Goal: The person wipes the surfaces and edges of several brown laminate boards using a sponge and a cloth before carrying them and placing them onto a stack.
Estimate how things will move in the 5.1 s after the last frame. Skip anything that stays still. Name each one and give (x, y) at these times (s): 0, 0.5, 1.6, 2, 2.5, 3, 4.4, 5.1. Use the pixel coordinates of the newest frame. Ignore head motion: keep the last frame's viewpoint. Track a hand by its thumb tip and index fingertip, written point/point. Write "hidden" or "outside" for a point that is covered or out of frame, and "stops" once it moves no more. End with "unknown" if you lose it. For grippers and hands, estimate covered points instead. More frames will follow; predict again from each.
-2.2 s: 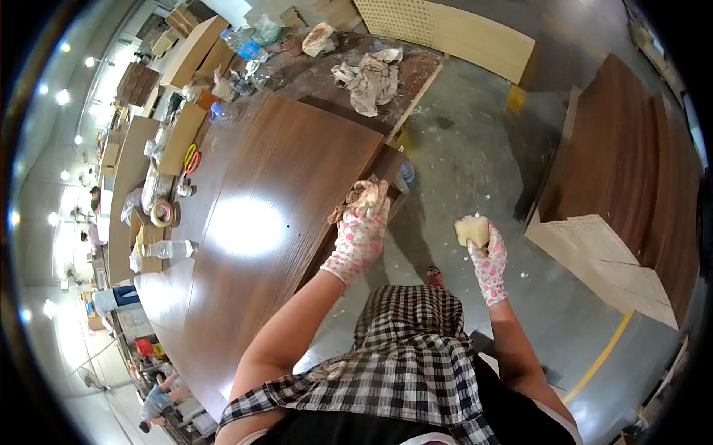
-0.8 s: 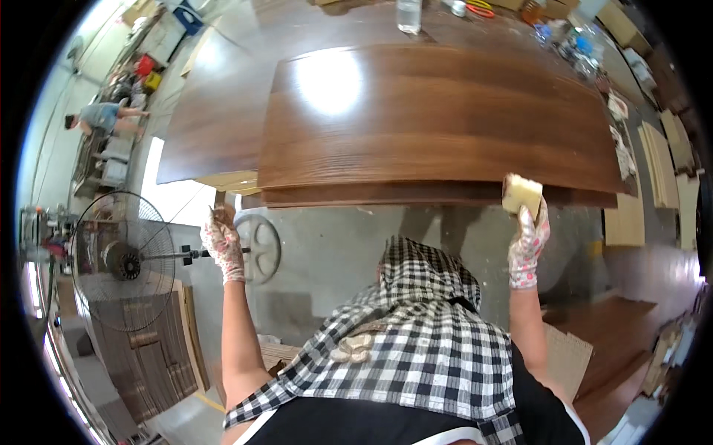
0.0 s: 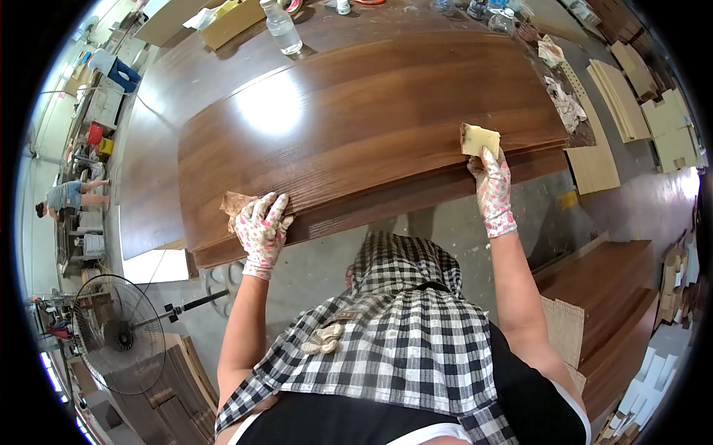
yellow sponge: (480, 140) (481, 160) (468, 131) (451, 175) (459, 209) (565, 180) (369, 234) (293, 246)
brown-stained cloth: (237, 207) (267, 224) (266, 211) (264, 211) (311, 192) (284, 201) (347, 281) (336, 299)
brown laminate board: (373, 120) (372, 104) stops
brown laminate board: (390, 200) (389, 198) (387, 177) (401, 177) stops
left hand: (289, 217)/(283, 197) (305, 243)/(303, 225) (306, 227)/(303, 208) (311, 222)/(302, 204) (355, 212)/(353, 194) (326, 221)/(324, 201) (360, 290)/(361, 282) (343, 294)/(343, 287)
right hand: (485, 148)/(484, 140) (478, 169)/(492, 153) (469, 138)/(476, 129) (451, 186)/(465, 163) (457, 221)/(479, 195) (560, 186)/(577, 180) (377, 242)/(387, 213) (305, 256)/(285, 225)

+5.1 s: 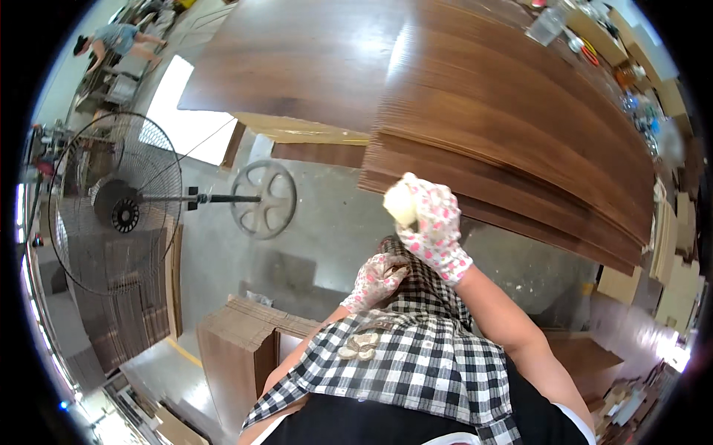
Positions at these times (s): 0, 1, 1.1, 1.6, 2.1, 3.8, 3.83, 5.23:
yellow sponge: (401, 201) (478, 225) (434, 207) (530, 246) (552, 251) (525, 355) (526, 353) (556, 244)
brown-stained cloth: (392, 270) (407, 261) (410, 262) (421, 269) (434, 269) (616, 256) (611, 255) (292, 166)
left hand: (404, 270)/(405, 262) (415, 263)/(416, 256) (422, 265)/(424, 256) (430, 270)/(433, 263) (441, 272)/(443, 268) (596, 277)/(608, 275) (592, 279)/(605, 276) (300, 180)/(304, 165)
right hand: (403, 218)/(410, 176) (472, 235)/(491, 208) (436, 228)/(453, 192) (518, 257)/(544, 237) (543, 258)/(569, 246) (521, 354)/(533, 356) (521, 353)/(532, 355) (553, 253)/(570, 232)

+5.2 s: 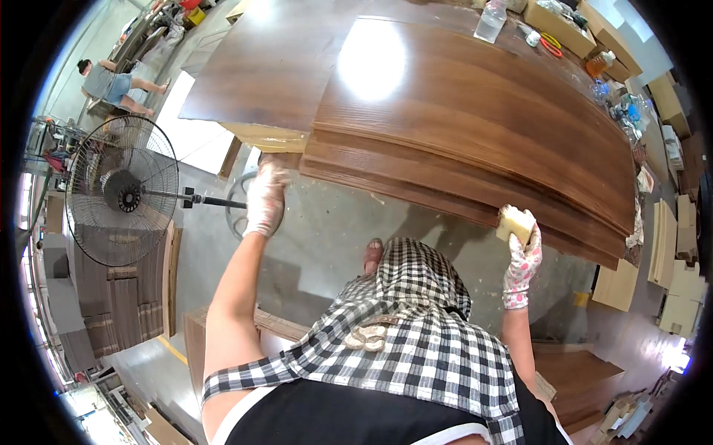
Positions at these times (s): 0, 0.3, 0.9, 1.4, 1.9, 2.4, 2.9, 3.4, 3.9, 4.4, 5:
yellow sponge: (515, 226) (545, 225) (545, 214) (568, 216) (561, 204) (562, 194) (568, 190) (566, 199) (443, 145) (400, 76) (379, 89)
brown-stained cloth: (274, 172) (290, 167) (280, 152) (274, 209) (264, 214) (272, 206) (397, 169) (296, 163) (296, 161) (289, 179) (285, 203)
brown laminate board: (443, 204) (443, 204) (441, 209) (468, 210) (449, 208) (449, 190) (393, 201) stops
left hand: (281, 185)/(284, 172) (292, 164)/(290, 150) (323, 171)/(320, 147) (278, 185)/(269, 157) (269, 188)/(262, 178) (275, 171)/(266, 166) (417, 181)/(414, 172) (343, 174)/(342, 164) (304, 163)/(297, 154) (298, 179)/(295, 175) (288, 185)/(288, 193)
right hand: (512, 235)/(529, 214) (548, 233)/(543, 220) (550, 221)/(540, 213) (562, 221)/(583, 218) (555, 210)/(580, 205) (557, 198)/(578, 195) (564, 195)/(573, 190) (567, 203)/(575, 197) (440, 155)/(459, 135) (400, 81)/(407, 62) (382, 96)/(383, 74)

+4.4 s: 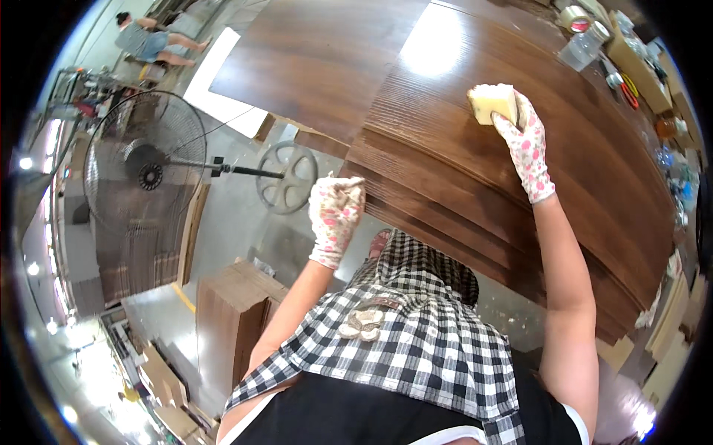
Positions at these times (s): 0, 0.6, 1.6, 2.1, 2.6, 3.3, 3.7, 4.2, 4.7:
yellow sponge: (492, 105) (466, 113) (463, 113) (462, 114) (462, 110) (456, 110) stops
brown-stained cloth: (343, 187) (332, 207) (342, 181) (332, 188) (329, 183) (319, 151) (303, 166) (316, 172) (339, 192)
left hand: (354, 190)/(350, 183) (340, 188)/(338, 196) (349, 172)/(346, 181) (357, 172)/(351, 181) (348, 163)/(342, 171) (324, 141)/(325, 151) (317, 154)/(317, 161) (338, 162)/(333, 166) (369, 174)/(364, 178)
right hand: (493, 112)/(503, 90) (468, 122)/(473, 94) (465, 126)/(470, 93) (465, 127)/(471, 96) (465, 122)/(470, 92) (460, 123)/(466, 95) stops

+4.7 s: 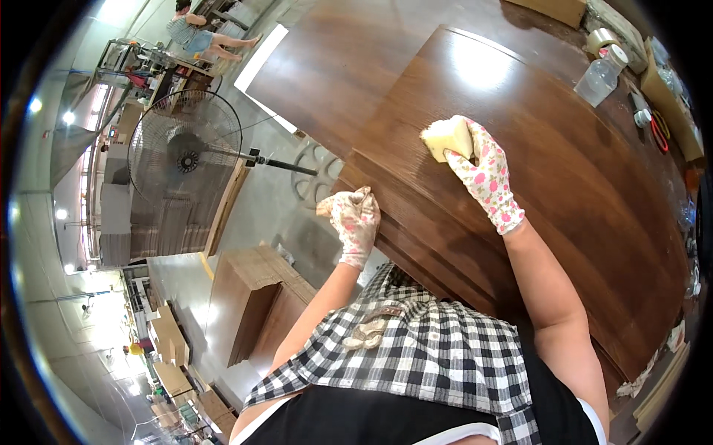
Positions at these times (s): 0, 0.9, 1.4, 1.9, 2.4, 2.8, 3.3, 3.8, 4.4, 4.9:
yellow sponge: (448, 138) (451, 132) (465, 132) (514, 129) (400, 242) (377, 242) (378, 232) (412, 246) (440, 281) (399, 231)
brown-stained cloth: (334, 205) (325, 190) (330, 190) (352, 170) (362, 162) (337, 218) (353, 251) stops
left hand: (364, 192)/(360, 195) (354, 182)/(351, 185) (376, 186)/(374, 182) (386, 196)/(386, 185) (376, 182)/(375, 171) (345, 217)/(344, 215) (360, 244)/(360, 244) (361, 244)/(361, 242) (363, 247)/(364, 245) (363, 250)/(364, 248)
right hand: (448, 151)/(458, 122) (451, 143)/(460, 115) (467, 141)/(476, 113) (512, 135)/(529, 120) (388, 252)/(422, 228) (380, 256)/(386, 228) (383, 244)/(388, 217) (411, 256)/(423, 232) (430, 281)/(454, 270) (393, 242)/(418, 226)

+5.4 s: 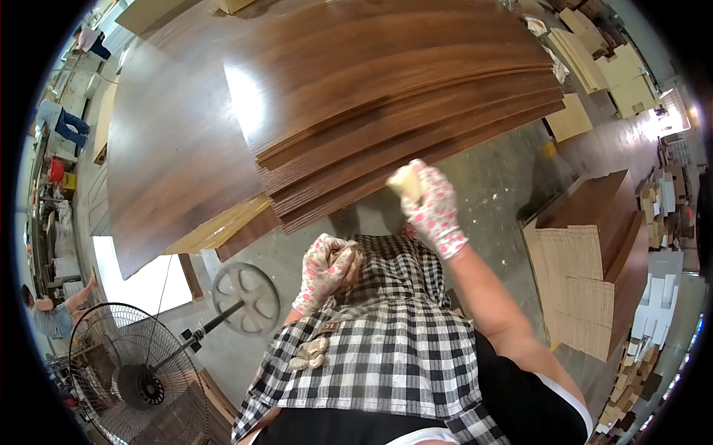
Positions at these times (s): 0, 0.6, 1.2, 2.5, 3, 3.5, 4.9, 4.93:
yellow sponge: (404, 182) (494, 159) (496, 163) (585, 126) (554, 148) (579, 128) (453, 193) (454, 189)
brown-stained cloth: (348, 264) (328, 94) (348, 70) (341, 82) (340, 82) (346, 80) stops
left hand: (348, 251)/(344, 249) (320, 57)/(311, 63) (352, 63)/(338, 66) (347, 76)/(342, 79) (345, 76)/(339, 78) (353, 73)/(348, 75) (386, 57)/(374, 61) (385, 57)/(373, 61)
right hand: (410, 192)/(420, 161) (482, 168)/(495, 146) (496, 176)/(510, 146) (583, 128)/(592, 124) (556, 153)/(564, 138) (578, 130)/(585, 124) (453, 204)/(466, 175) (453, 203)/(465, 174)

